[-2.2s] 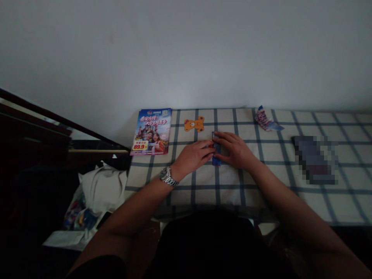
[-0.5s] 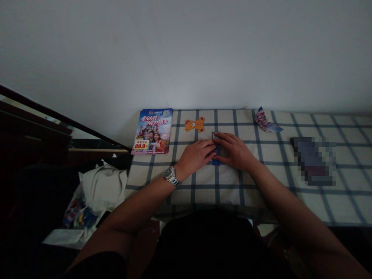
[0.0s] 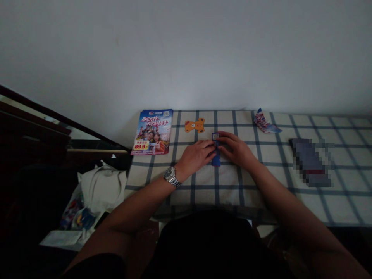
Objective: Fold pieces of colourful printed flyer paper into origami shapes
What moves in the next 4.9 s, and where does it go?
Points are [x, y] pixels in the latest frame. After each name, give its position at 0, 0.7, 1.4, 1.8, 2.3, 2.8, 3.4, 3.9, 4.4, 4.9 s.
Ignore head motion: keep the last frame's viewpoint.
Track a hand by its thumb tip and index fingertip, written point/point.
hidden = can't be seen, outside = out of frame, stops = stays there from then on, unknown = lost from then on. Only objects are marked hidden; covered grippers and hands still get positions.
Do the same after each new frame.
right hand: [220, 148]/[216, 140] [220, 146]/[220, 146] [221, 139]/[219, 140] [221, 131]/[220, 132] [222, 144]/[221, 143] [221, 146]/[220, 145] [221, 155]/[219, 149] [221, 164]/[219, 153] [223, 151]/[222, 149] [221, 148]/[221, 147]

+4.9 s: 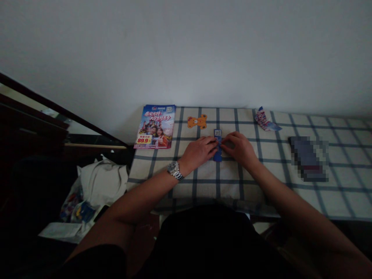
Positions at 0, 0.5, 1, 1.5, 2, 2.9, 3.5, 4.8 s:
right hand: [222, 145]/[222, 143] [223, 158]/[220, 144] [224, 145]/[223, 143] [223, 134]/[222, 135] [224, 129]/[223, 129] [222, 159]/[220, 145] [223, 156]/[220, 145] [227, 149]/[221, 144]

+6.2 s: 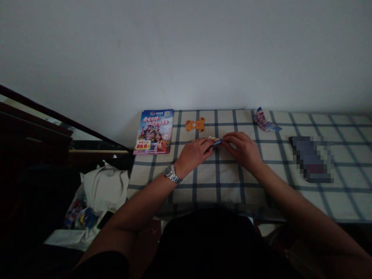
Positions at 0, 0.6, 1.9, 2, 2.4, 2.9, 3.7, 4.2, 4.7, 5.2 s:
folded colourful flyer paper: [215, 143] [214, 139] [210, 144] [211, 144] [210, 146] [208, 147] [211, 145] [213, 145] [214, 146] [216, 147]
left hand: [212, 149]/[214, 145] [208, 143]/[211, 141] [205, 143]/[205, 144] [205, 144]/[205, 143] [207, 144]/[206, 144] [204, 144]/[204, 142] [207, 143]/[206, 143] [209, 145]/[207, 144] [207, 146]/[210, 139] [214, 153]/[212, 140]
right hand: [224, 144]/[221, 141] [219, 151]/[212, 143] [221, 150]/[215, 150] [222, 150]/[214, 149] [218, 151]/[213, 149] [220, 151]/[211, 148] [217, 150]/[212, 147] [218, 147]/[215, 139] [223, 144]/[216, 140] [224, 142]/[216, 139]

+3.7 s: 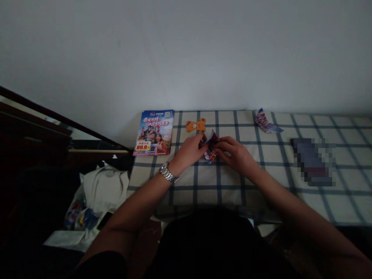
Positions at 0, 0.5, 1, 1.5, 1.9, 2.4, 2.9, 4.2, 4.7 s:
folded colourful flyer paper: [212, 146] [213, 147] [215, 147] [216, 148] [217, 150] [217, 152] [214, 142] [214, 145] [212, 145]
left hand: [207, 145]/[207, 144] [210, 146]/[207, 146] [207, 148]/[211, 141] [215, 155]/[213, 141] [208, 143]/[209, 145] [211, 147]/[210, 145] [208, 143]/[205, 137] [210, 146]/[213, 139] [209, 144]/[211, 138]
right hand: [218, 151]/[213, 149] [219, 149]/[216, 140] [223, 146]/[217, 142] [224, 144]/[216, 141] [222, 144]/[214, 143] [221, 144]/[215, 140] [227, 140]/[225, 139] [221, 141]/[218, 140] [214, 146]/[213, 139]

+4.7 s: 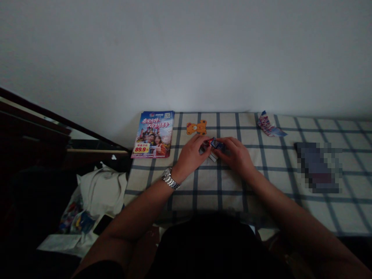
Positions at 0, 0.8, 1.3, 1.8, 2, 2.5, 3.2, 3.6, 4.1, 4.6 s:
left hand: [210, 147]/[212, 141] [208, 146]/[210, 144] [208, 147]/[210, 144] [210, 148]/[211, 144] [210, 148]/[211, 146] [209, 149]/[211, 145] [210, 149]/[212, 146] [210, 149]/[212, 146] [204, 147]/[206, 144] [203, 148]/[203, 149]

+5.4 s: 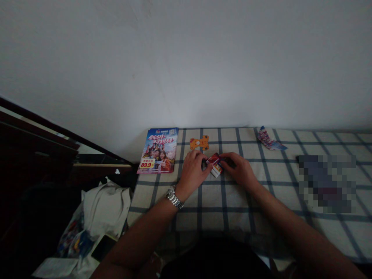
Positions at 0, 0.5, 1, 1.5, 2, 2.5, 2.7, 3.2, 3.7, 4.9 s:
left hand: [211, 164]/[208, 160] [212, 165]/[211, 159] [221, 179]/[220, 163] [214, 168]/[218, 161] [217, 165]/[219, 164] [220, 166]/[219, 161] [217, 164]/[216, 160] [213, 162]/[213, 154] [217, 168]/[217, 160] [211, 163]/[212, 161]
right hand: [221, 163]/[219, 158] [222, 162]/[220, 155] [223, 161]/[220, 154] [222, 167]/[220, 156] [226, 162]/[225, 158] [225, 163]/[223, 161] [228, 162]/[223, 155] [223, 165]/[224, 151] [222, 164]/[222, 158] [219, 166]/[215, 159]

